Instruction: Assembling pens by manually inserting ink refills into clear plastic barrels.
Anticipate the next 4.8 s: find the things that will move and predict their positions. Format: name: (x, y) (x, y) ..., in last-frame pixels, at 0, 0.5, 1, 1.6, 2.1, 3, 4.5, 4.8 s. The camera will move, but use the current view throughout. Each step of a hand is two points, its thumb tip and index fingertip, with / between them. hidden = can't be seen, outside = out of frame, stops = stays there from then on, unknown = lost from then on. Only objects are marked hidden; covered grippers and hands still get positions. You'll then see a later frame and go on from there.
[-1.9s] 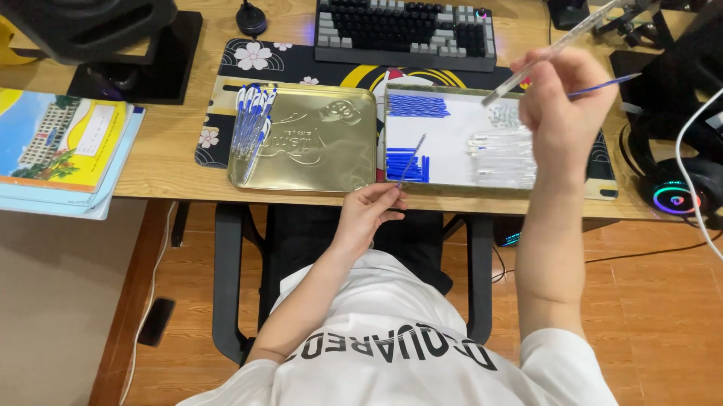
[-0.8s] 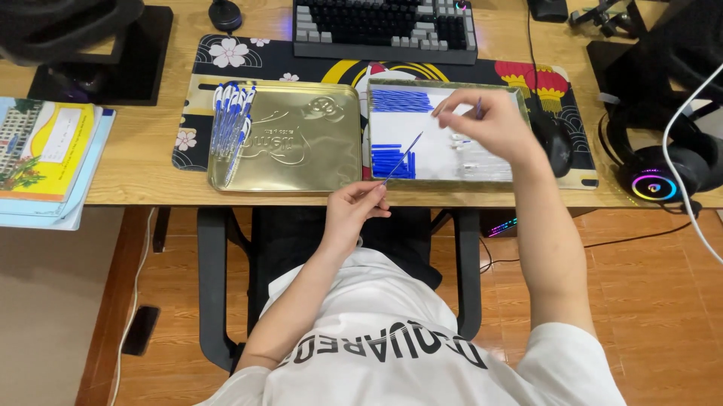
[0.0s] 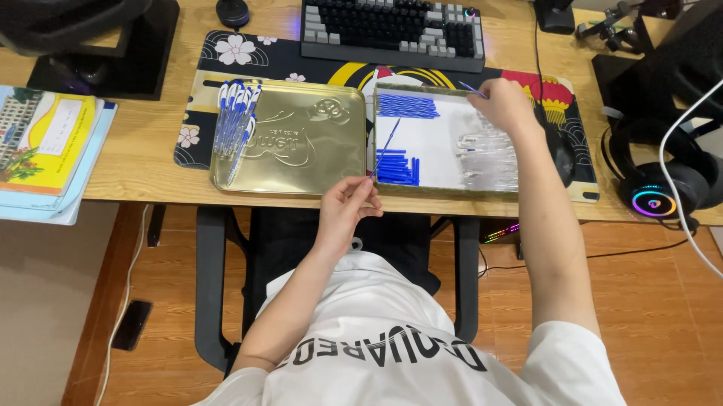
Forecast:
blue ink refill: (385, 148) (392, 94) (397, 104) hidden hidden hidden hidden hidden
blue ink refill: (474, 90) (417, 105) (412, 102) (433, 111) (463, 174) (439, 212) (585, 146) (575, 126)
left hand: (369, 183)/(374, 179) (350, 175)/(354, 162) (292, 140)/(296, 133) (267, 136)/(261, 130) (254, 133)/(250, 129) (381, 204)/(377, 183) (340, 176)/(342, 170) (348, 178)/(352, 171)
right hand: (471, 104)/(476, 106) (385, 108)/(381, 104) (402, 110)/(402, 102) (409, 111)/(404, 107) (435, 164)/(423, 165) (416, 200)/(398, 200) (581, 128)/(564, 127) (569, 118)/(557, 118)

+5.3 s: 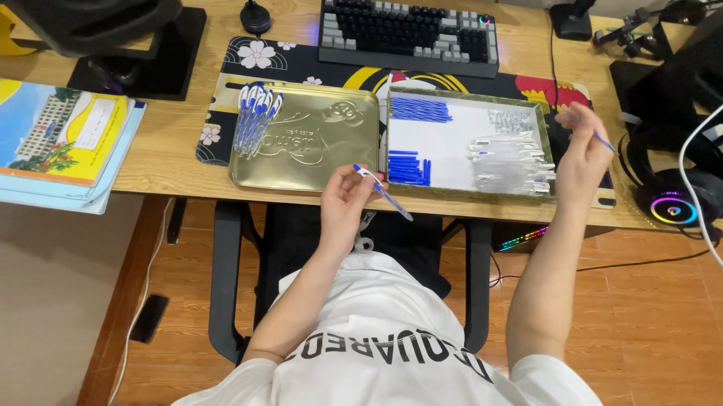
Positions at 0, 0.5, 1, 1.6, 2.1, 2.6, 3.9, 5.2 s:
blue ink refill: (600, 139) (450, 212) (436, 227) (435, 218) (437, 220) (436, 221) (448, 213) (521, 174)
clear pen barrel with white clip: (385, 194) (393, 192) (394, 194) (396, 196) (393, 201) (399, 209) (390, 216) (376, 209)
blue pen push button: (357, 168) (361, 183) (365, 186) (371, 193) (371, 187) (408, 208) (415, 207) (493, 164)
left hand: (370, 179)/(367, 172) (377, 189)/(374, 180) (382, 191)/(377, 184) (384, 196)/(376, 188) (385, 196)/(378, 185) (410, 215)/(403, 202) (412, 213)/(417, 204) (399, 202)/(404, 203)
right hand: (589, 118)/(569, 107) (421, 197)/(408, 192) (413, 203)/(400, 197) (406, 202)/(393, 200) (406, 203)/(395, 205) (406, 210)/(402, 198) (416, 208)/(410, 201) (496, 162)/(489, 157)

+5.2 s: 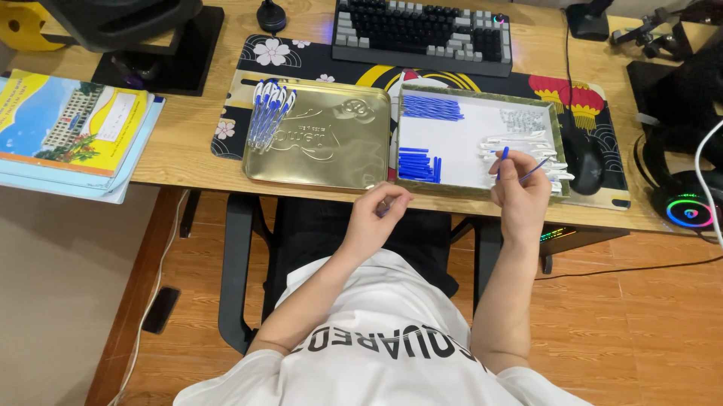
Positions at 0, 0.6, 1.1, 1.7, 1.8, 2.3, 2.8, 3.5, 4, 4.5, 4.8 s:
blue ink refill: (531, 171) (458, 133) (422, 136) (431, 193) (433, 196) (457, 179) (476, 165) (566, 105) (555, 124) (495, 125) (535, 92)
clear pen barrel with white clip: (384, 204) (370, 191) (364, 185) (400, 198) (403, 192) (429, 154) (451, 139) (531, 107) (515, 135) (486, 127) (486, 127)
blue pen push button: (503, 161) (438, 140) (413, 147) hidden hidden hidden hidden hidden hidden hidden hidden
blue ink refill: hidden hidden hidden hidden hidden hidden (420, 181) (418, 167) (418, 168) (428, 169) (422, 164)
left hand: (408, 197)/(412, 198) (388, 180)/(396, 176) (380, 175)/(386, 168) (366, 168)/(374, 162) (368, 170)/(376, 162) (406, 193)/(408, 182) (410, 197)/(413, 185) (407, 191)/(409, 184) (409, 191)/(411, 183) (410, 196)/(413, 187) (405, 191)/(409, 184)
right hand: (505, 158)/(499, 154) (444, 145)/(439, 139) (415, 143)/(416, 144) (390, 199)/(391, 169) (396, 197)/(399, 168) (421, 171)/(418, 160) (438, 153)/(438, 143) (540, 116)/(539, 115) (539, 141)/(539, 134) (453, 135)/(454, 128) (526, 109)/(533, 118)

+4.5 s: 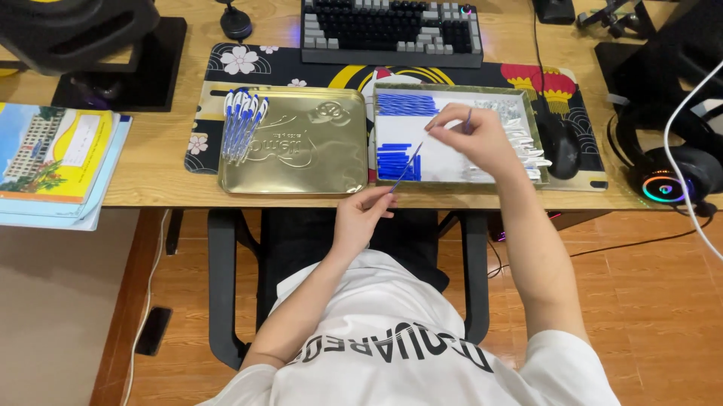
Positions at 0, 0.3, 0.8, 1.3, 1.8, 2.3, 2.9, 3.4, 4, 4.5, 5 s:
blue ink refill: (468, 121) (507, 82) (465, 103) (504, 118) (559, 108) (572, 106) (537, 162) (474, 176) (411, 202) (408, 201) (410, 208)
blue ink refill: (407, 168) (400, 164) (403, 165) (402, 151) (397, 97) hidden hidden hidden hidden hidden hidden
clear pen barrel with white clip: hidden hidden hidden hidden hidden hidden (245, 115) (303, 129) (374, 200) (365, 190) (378, 186)
blue pen push button: hidden hidden hidden hidden hidden hidden hidden (328, 111) (388, 171) (363, 157) (353, 170)
left hand: (391, 197)/(393, 187) (386, 193)/(389, 185) (388, 193)/(392, 187) (381, 181)/(383, 173) (378, 101)/(380, 105) (351, 88)/(350, 81) (253, 128)/(258, 116) (310, 133)/(316, 121) (370, 184)/(381, 175) (364, 180)/(373, 167) (372, 184)/(366, 172)
right hand: (428, 133)/(428, 127) (499, 99)/(507, 109) (465, 111)/(461, 112) (504, 137)/(501, 133) (544, 111)/(555, 103) (556, 106)/(560, 108) (521, 161)/(501, 159) (473, 163)/(445, 171) (398, 195)/(380, 200) (392, 193)/(375, 188) (388, 194)/(377, 180)

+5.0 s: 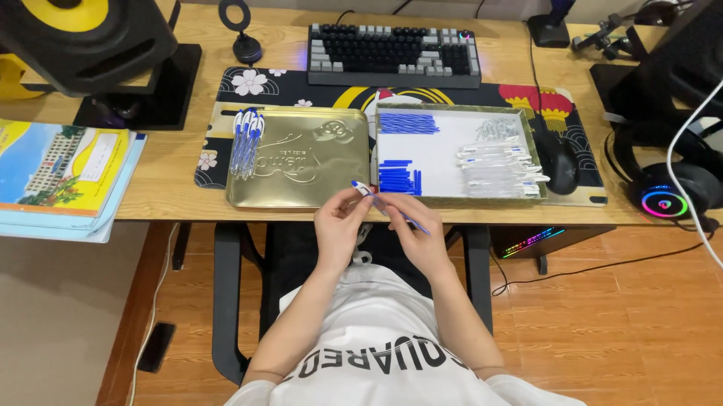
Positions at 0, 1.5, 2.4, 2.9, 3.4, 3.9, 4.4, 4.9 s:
blue ink refill: (409, 220) (426, 212) (498, 205) (412, 153) (402, 153) (392, 213) (409, 194) (515, 163)
clear pen barrel with white clip: (378, 200) (386, 212) (366, 198) (354, 197) (361, 206) (374, 211) (392, 175) (494, 119)
blue pen push button: (355, 184) (389, 215) (482, 174) (400, 152) (396, 160) hidden hidden hidden
left hand: (373, 198)/(368, 186) (399, 218)/(390, 200) (373, 202)/(370, 185) (362, 194)/(353, 182) (356, 192)/(336, 164) (347, 192)/(354, 185) (385, 210)/(386, 196) (392, 214)/(395, 203)
right hand: (388, 207)/(377, 193) (394, 204)/(391, 198) (491, 176)/(476, 166) (402, 155)/(405, 152) (393, 160)/(391, 157) (368, 216)/(360, 197) (391, 189)/(388, 184) (477, 135)/(475, 127)

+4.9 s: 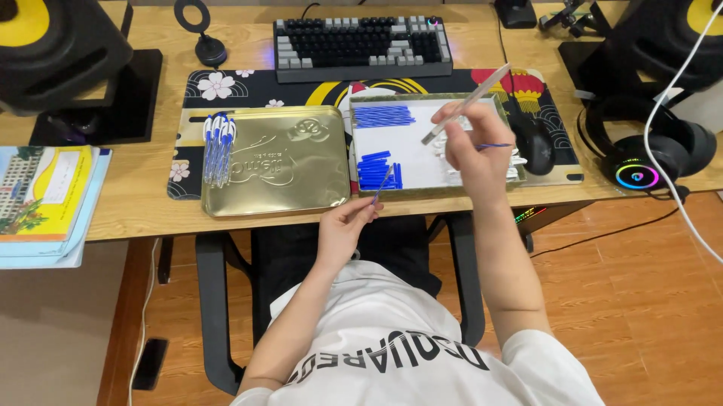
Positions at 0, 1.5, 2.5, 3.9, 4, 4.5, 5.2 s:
blue ink refill: (489, 147) (434, 176) (441, 106) (398, 114) (401, 110) (385, 112) hidden
blue ink refill: (383, 185) (381, 198) (376, 179) (377, 115) (379, 112) (369, 114) hidden
left hand: (373, 208)/(376, 196) (376, 210)/(375, 198) (360, 204)/(363, 194) (267, 175)/(268, 162) (239, 170)/(239, 158) (228, 163)/(231, 157) (235, 172)/(227, 167)
right hand: (450, 121)/(447, 113) (406, 187)/(396, 174) (437, 124)/(445, 124) (394, 117)/(386, 112) (400, 113)/(393, 107) (387, 115)/(382, 109) (377, 169)/(370, 166)

